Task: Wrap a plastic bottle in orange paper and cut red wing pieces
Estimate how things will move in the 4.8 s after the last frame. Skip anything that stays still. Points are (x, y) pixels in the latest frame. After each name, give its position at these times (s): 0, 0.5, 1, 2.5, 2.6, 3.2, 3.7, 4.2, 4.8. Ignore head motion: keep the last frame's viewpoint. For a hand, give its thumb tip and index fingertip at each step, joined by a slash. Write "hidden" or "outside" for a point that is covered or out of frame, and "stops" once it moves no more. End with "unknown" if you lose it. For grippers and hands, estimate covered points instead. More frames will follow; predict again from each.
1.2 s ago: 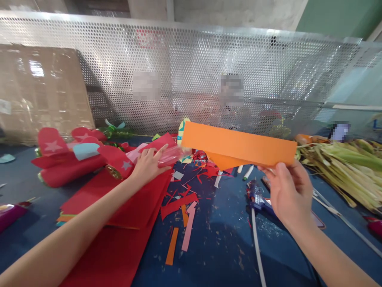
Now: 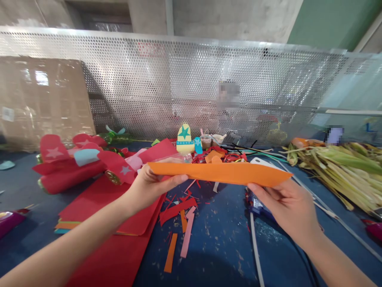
orange paper sheet: (220, 172) (217, 175) (217, 170) (201, 171) (200, 171) (201, 187) (201, 180) (190, 243) (174, 234)
left hand: (187, 178)/(188, 171) (183, 174)/(189, 165) (183, 185)/(189, 155) (157, 144)/(148, 136) (157, 147)/(145, 136) (175, 172)/(180, 167) (169, 158)/(175, 167) (188, 183)/(191, 177) (185, 174)/(183, 174)
right hand: (249, 186)/(246, 176) (253, 183)/(248, 183) (254, 183)/(246, 184) (238, 176)/(246, 156) (236, 177)/(242, 160) (243, 169)/(241, 168) (233, 175)/(228, 176) (215, 207)/(230, 217) (215, 208)/(228, 218)

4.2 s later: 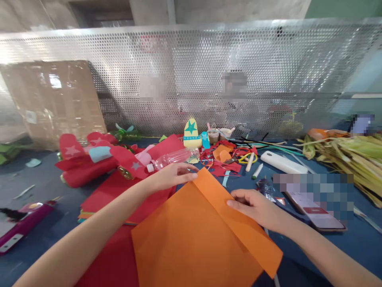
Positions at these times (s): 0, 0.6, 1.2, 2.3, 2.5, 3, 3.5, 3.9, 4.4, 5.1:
orange paper sheet: (200, 235) (185, 226) (178, 226) (178, 225) (178, 224) (192, 219) (226, 140) (215, 153) (201, 158) (205, 162)
scissors with red and yellow handles: (247, 156) (247, 156) (241, 153) (238, 140) (239, 135) (249, 186) (282, 178) (249, 184) (239, 201) (228, 214)
left hand: (197, 178)/(199, 172) (193, 168)/(191, 168) (194, 177)/(197, 175) (190, 173)/(192, 172) (189, 171)/(192, 171) (202, 165)/(204, 163) (249, 163)/(244, 155) (223, 166)/(221, 162) (188, 160)/(189, 161) (187, 156)/(192, 154)
right hand: (225, 201)/(241, 211) (225, 202)/(238, 212) (236, 165)/(236, 163) (235, 137)/(237, 133) (228, 139)/(235, 146) (236, 201)/(246, 198) (258, 175)/(273, 169) (231, 188)/(242, 179) (243, 187)/(229, 218) (237, 197)/(228, 241)

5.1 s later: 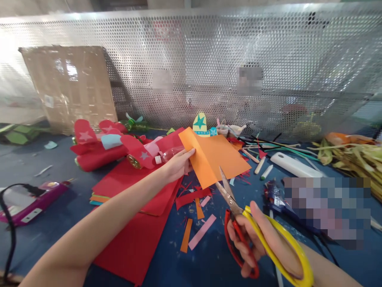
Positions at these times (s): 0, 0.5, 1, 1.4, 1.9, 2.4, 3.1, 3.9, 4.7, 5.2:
orange paper sheet: (214, 158) (217, 161) (216, 161) (217, 161) (216, 160) (215, 160) (215, 160) (214, 161) (220, 166) (220, 167)
left hand: (196, 150)/(200, 148) (198, 152)/(206, 146) (198, 151)/(206, 146) (198, 151)/(206, 147) (198, 151)/(206, 147) (198, 151)/(206, 147) (198, 151)/(206, 146) (202, 150)/(207, 150) (218, 164)/(219, 160) (219, 165)/(220, 160)

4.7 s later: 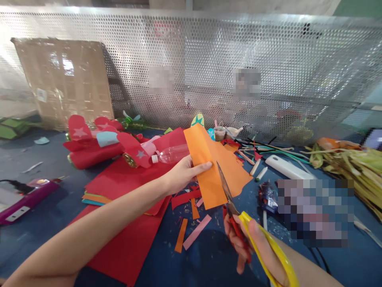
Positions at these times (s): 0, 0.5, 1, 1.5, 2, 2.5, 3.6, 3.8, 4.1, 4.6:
orange paper sheet: (216, 167) (217, 167) (216, 168) (215, 168) (215, 167) (214, 169) (216, 175) stops
left hand: (215, 165)/(216, 160) (216, 165)/(217, 160) (215, 165)/(217, 159) (216, 165)/(217, 160) (214, 164)/(216, 160) (207, 155)/(207, 152) (213, 163)/(214, 161) stops
right hand: (248, 217)/(227, 231) (247, 214)/(231, 236) (245, 216)/(232, 238) (243, 212)/(236, 238) (242, 213)/(237, 238) (238, 213)/(236, 239) unknown

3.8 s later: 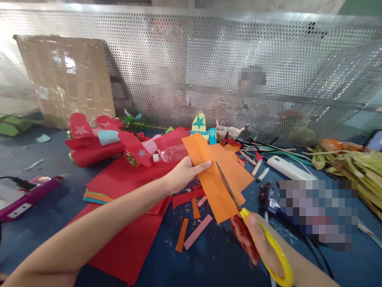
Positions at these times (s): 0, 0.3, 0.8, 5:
orange paper sheet: (218, 175) (218, 175) (218, 176) (223, 183)
left hand: (215, 163)/(215, 161) (214, 163)/(215, 161) (214, 162)/(215, 159) (217, 167)/(217, 170)

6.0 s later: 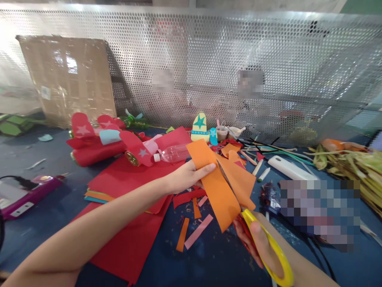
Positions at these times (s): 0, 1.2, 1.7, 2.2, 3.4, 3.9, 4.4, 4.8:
orange paper sheet: (223, 183) (222, 185) (224, 188) (224, 188) (224, 189) (227, 193) (227, 192) (228, 190)
left hand: (218, 166)/(217, 170) (215, 164)/(214, 161) (223, 177)/(222, 171) (223, 178)/(221, 172) (224, 180)/(223, 173) (230, 190)/(229, 182) stops

